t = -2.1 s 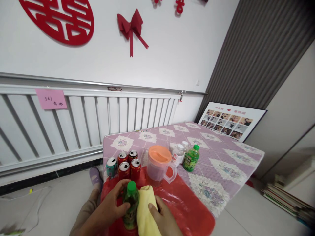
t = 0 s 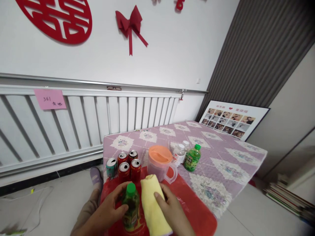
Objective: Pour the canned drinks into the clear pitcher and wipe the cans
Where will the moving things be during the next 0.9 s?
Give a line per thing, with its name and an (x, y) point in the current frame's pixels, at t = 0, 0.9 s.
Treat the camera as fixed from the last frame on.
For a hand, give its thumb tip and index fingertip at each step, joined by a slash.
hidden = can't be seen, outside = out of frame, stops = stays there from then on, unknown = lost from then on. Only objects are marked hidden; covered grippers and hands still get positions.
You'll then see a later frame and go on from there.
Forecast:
folded yellow cloth: (154, 206) (149, 195)
right hand: (154, 192)/(152, 185) (150, 180)/(146, 174)

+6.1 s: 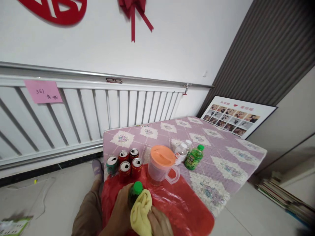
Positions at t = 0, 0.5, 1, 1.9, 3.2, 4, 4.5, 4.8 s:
green tea bottle: hidden hidden (136, 203) (132, 201) (127, 204) (131, 208) (130, 207) (128, 205)
folded yellow cloth: hidden hidden (162, 213) (148, 210) (147, 208) (148, 206) (147, 211) (145, 206)

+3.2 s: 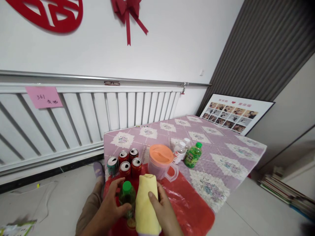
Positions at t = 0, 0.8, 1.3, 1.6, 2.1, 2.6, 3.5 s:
folded yellow cloth: (147, 205) (148, 203) (147, 208) (145, 203) (144, 208) (143, 209) (161, 213)
left hand: (126, 203)/(125, 180) (131, 208)/(128, 180) (126, 207)/(129, 178) (132, 211)/(127, 183) (125, 209)/(127, 180) (123, 208)/(127, 178) (127, 211)/(122, 190)
right hand: (150, 191)/(150, 180) (150, 190)/(149, 180) (149, 202)/(149, 190) (147, 193)/(146, 182) (145, 196)/(144, 184) (144, 195)/(141, 189) (163, 205)/(160, 197)

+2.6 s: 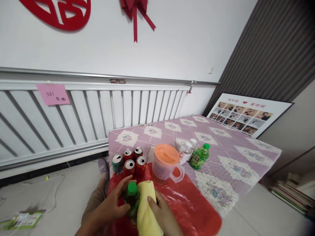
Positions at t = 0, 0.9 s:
folded yellow cloth: (148, 209) (165, 215)
left hand: (127, 207)/(132, 177) (131, 210)/(127, 189)
right hand: (148, 196)/(145, 189) (168, 207)/(164, 198)

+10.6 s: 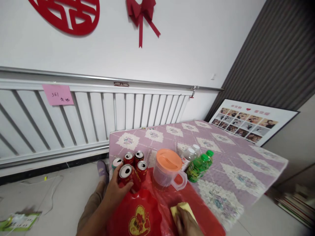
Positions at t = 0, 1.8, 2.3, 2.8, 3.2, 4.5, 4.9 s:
folded yellow cloth: (183, 213) (183, 224) stops
red drink can: (129, 178) (138, 205) stops
clear pitcher with orange lid: (167, 169) (167, 168) (170, 165) (179, 193) (176, 198) (169, 197) (167, 197)
left hand: (129, 180)/(122, 163) (137, 214)/(135, 190) stops
right hand: (177, 214)/(176, 208) (180, 171)/(178, 177) (189, 162)/(190, 173) (194, 176)/(205, 190) (187, 180)/(198, 195) (169, 180)/(178, 191) (166, 180)/(177, 191)

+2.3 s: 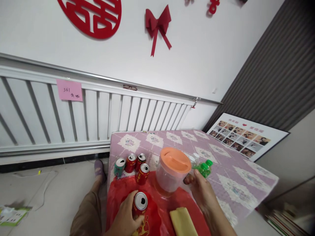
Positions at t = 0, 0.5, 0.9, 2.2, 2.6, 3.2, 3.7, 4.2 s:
clear pitcher with orange lid: (173, 170) (181, 198) (179, 203) (171, 201) (169, 201) stops
right hand: (194, 169)/(193, 180) (199, 183)/(209, 196) (193, 186)/(203, 201) (175, 184)/(183, 196) (172, 184)/(181, 196) (169, 184)/(179, 195) (169, 183)/(179, 195) (167, 183)/(177, 193)

